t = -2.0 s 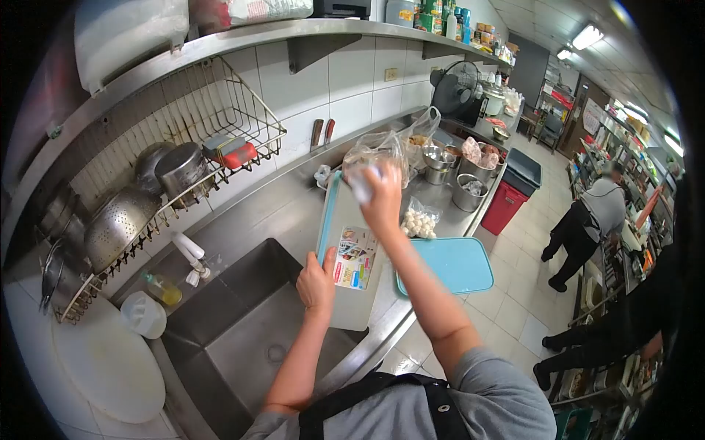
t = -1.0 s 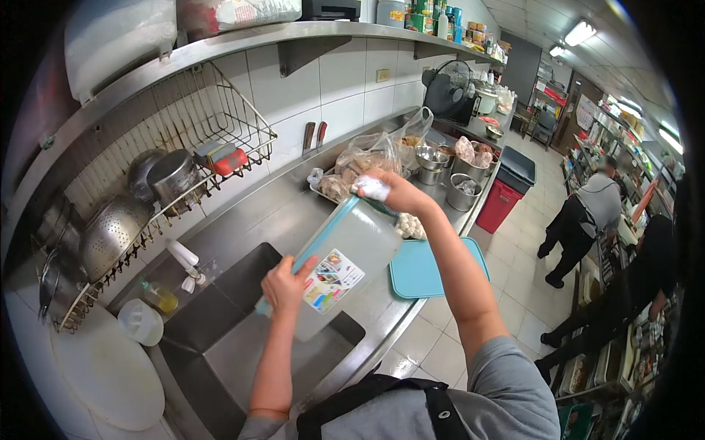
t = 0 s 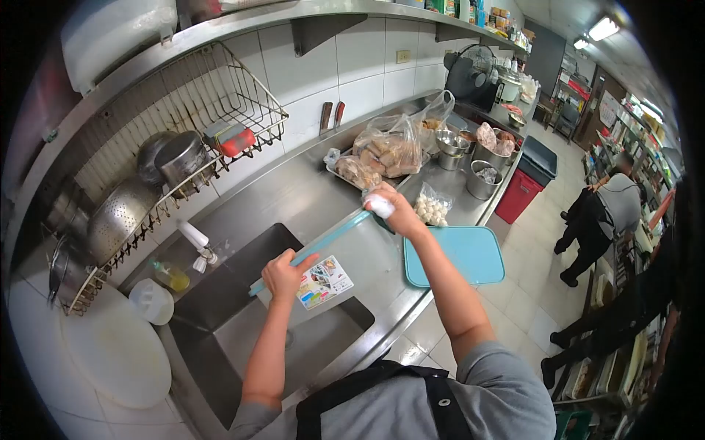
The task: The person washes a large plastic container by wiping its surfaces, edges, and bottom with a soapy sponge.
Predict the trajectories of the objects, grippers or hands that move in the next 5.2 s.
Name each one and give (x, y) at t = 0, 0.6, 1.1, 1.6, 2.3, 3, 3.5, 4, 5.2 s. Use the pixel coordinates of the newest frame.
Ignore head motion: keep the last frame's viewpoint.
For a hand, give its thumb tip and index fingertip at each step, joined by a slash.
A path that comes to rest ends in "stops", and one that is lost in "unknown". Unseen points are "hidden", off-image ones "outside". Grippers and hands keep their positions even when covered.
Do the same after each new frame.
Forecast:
large translucent plastic container with blue rim: (325, 267) (333, 256) (335, 251) (329, 255) (331, 254) (332, 255) (332, 254) (329, 254) (325, 249)
soapy white sponge: (380, 208) (394, 201) (371, 194) (367, 197) (382, 184) (384, 191) (358, 203) (379, 185) (359, 227)
left hand: (318, 253)/(291, 267) (343, 231)/(317, 246) (347, 221)/(325, 233) (340, 221)/(320, 235) (341, 225)/(319, 237) (346, 225)/(323, 236) (342, 222)/(320, 234) (341, 222)/(320, 234) (319, 211)/(304, 226)
right hand: (364, 209)/(364, 204) (384, 195)/(390, 190) (366, 191)/(373, 187) (362, 195)/(368, 193) (375, 177)/(378, 181) (377, 187)/(382, 187) (359, 200)/(361, 195) (372, 182)/(377, 182) (362, 224)/(364, 216)

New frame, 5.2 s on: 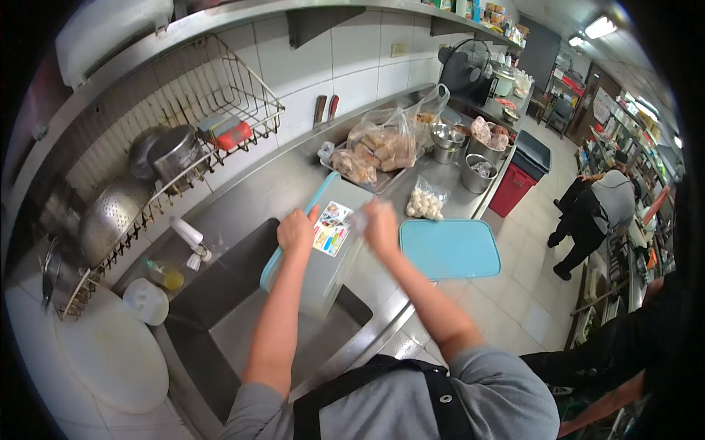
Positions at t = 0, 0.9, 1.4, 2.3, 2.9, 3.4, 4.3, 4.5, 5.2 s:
large translucent plastic container with blue rim: (322, 244) (323, 239) (323, 242) (336, 239) (334, 238) (337, 235) (340, 236) (339, 237) (349, 234)
soapy white sponge: (357, 221) (356, 184) (328, 219) (324, 243) (334, 219) (315, 253) (318, 235) (334, 214) (303, 251)
left hand: (316, 206)/(300, 221) (318, 198)/(308, 218) (314, 198)/(308, 218) (279, 253)/(287, 267) (282, 249)/(295, 260) (281, 243)/(300, 261) (283, 240)/(297, 254) (284, 239)/(293, 259) (288, 243)/(300, 254)
right hand: (359, 218)/(362, 211) (360, 190)/(357, 183) (336, 215)/(327, 208) (337, 237)/(327, 231) (334, 220)/(333, 213) (314, 251)/(305, 247) (329, 238)/(314, 235) (344, 221)/(328, 216) (310, 238)/(299, 235)

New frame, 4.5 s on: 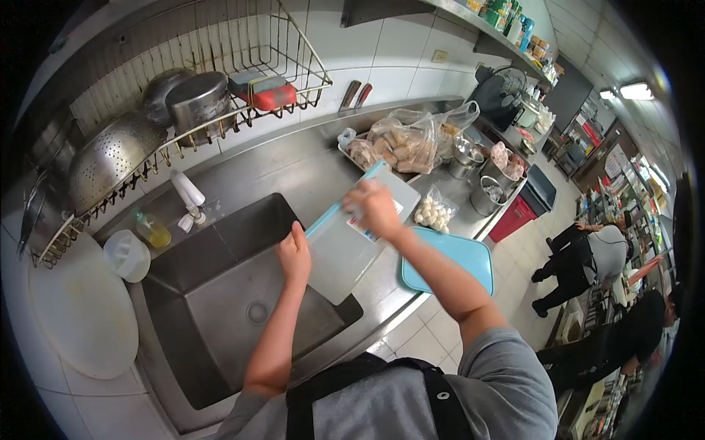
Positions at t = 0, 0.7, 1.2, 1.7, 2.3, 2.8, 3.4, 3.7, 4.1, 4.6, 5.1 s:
large translucent plastic container with blue rim: (355, 231) (365, 230) (364, 230) (362, 239) (367, 240) (371, 236) (374, 233) (375, 233) (385, 233) (377, 231) (375, 228)
soapy white sponge: (352, 206) (317, 239) (317, 257) (337, 233) (364, 223) (396, 226) (388, 276) (406, 241) (387, 257) (369, 265) (378, 258)
left hand: (297, 220)/(300, 243) (300, 226)/(308, 239) (328, 265)/(319, 262) (335, 272)/(328, 273) (329, 262)/(322, 261) (333, 249)/(326, 264) (331, 246)/(326, 254) (336, 242)/(329, 256) (349, 230)/(339, 213) (349, 221)/(341, 208) (349, 217)/(339, 204)
right hand: (361, 215)/(347, 207) (328, 226)/(317, 220) (327, 245)/(320, 238) (335, 236)/(332, 230) (373, 227)/(369, 211) (398, 230)/(396, 220) (385, 260)/(389, 256) (401, 236)/(402, 232) (377, 256)/(384, 244) (361, 259)/(368, 250) (371, 255)/(377, 246)

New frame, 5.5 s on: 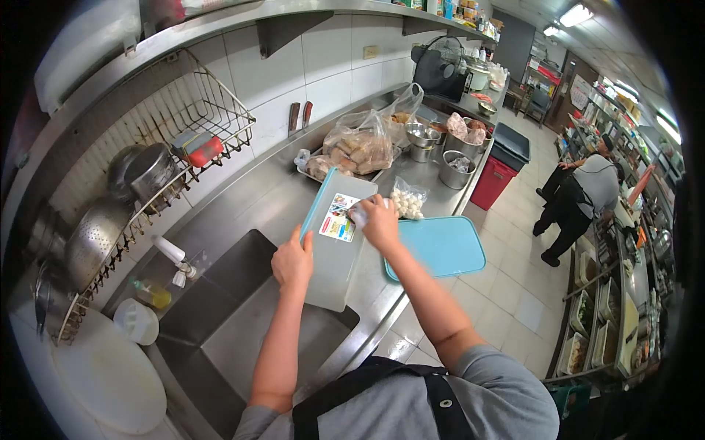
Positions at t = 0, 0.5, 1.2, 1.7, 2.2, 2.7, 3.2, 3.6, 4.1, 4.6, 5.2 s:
soapy white sponge: (358, 217) (339, 223) (333, 197) (343, 173) (326, 220) (335, 269) (332, 225) (337, 246) (348, 231) (339, 269) (339, 205)
left hand: (310, 234)/(298, 229) (295, 255)/(294, 268) (288, 256)/(293, 272) (290, 256)/(292, 273) (292, 253)/(294, 272) (297, 248)/(292, 268) (294, 251)/(293, 270) (296, 249)/(292, 268) (297, 249)/(288, 269) (296, 250)/(287, 273) (294, 258)/(285, 278)
right hand: (355, 215)/(358, 208) (344, 228)/(342, 214) (337, 200)/(336, 194) (348, 178)/(344, 171) (333, 225)/(329, 216) (339, 256)/(337, 250) (337, 230)/(328, 226) (340, 251)/(332, 246) (353, 238)/(344, 228) (344, 252)/(342, 245) (339, 206)/(341, 199)

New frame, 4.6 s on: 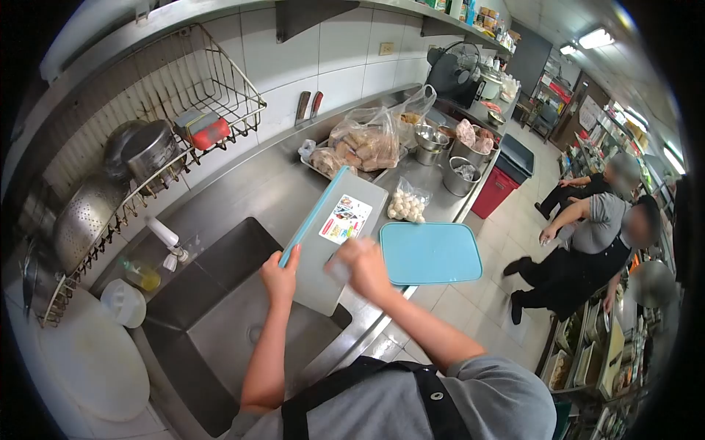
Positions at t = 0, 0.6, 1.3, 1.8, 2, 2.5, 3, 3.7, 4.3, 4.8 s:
large translucent plastic container with blue rim: (334, 239) (329, 243) (333, 237) (330, 243) (325, 243) (329, 250) (307, 261) (294, 234) stops
soapy white sponge: (338, 268) (343, 202) (319, 239) (315, 261) (324, 248) (356, 220) (350, 213) (315, 206) (319, 203) (328, 213)
left hand: (296, 245)/(284, 268) (293, 254)/(282, 273) (297, 250)/(286, 273) (292, 282)/(288, 288) (297, 300)/(294, 297) (294, 291)/(278, 269) (296, 228)/(288, 206) (283, 174)/(272, 192) (294, 187)/(272, 201) (296, 178)/(270, 192)
right hand: (344, 252)/(344, 245) (343, 203)/(346, 196) (324, 253)/(319, 236) (313, 261)/(317, 246) (321, 249)/(321, 233) (347, 222)/(352, 205) (344, 206)/(354, 188) (313, 212)/(315, 203) (312, 196)/(319, 188) (318, 212)/(319, 202)

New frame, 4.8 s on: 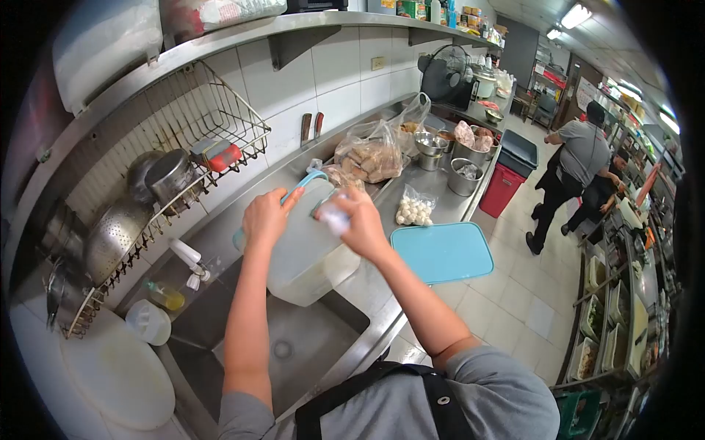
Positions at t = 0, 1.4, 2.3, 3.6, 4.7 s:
large translucent plastic container with blue rim: (303, 241) (310, 235) (343, 249) (314, 265) (319, 272)
soapy white sponge: (333, 218) (342, 211) (292, 260) (298, 301) (345, 218)
left hand: (302, 190)/(282, 206) (303, 175)/(290, 189) (272, 254)/(285, 256) (274, 305)/(283, 292) (277, 311)/(289, 300)
right hand: (324, 217)/(324, 208) (341, 212)/(339, 199) (297, 258)/(288, 242) (306, 306)/(293, 296) (347, 222)/(343, 217)

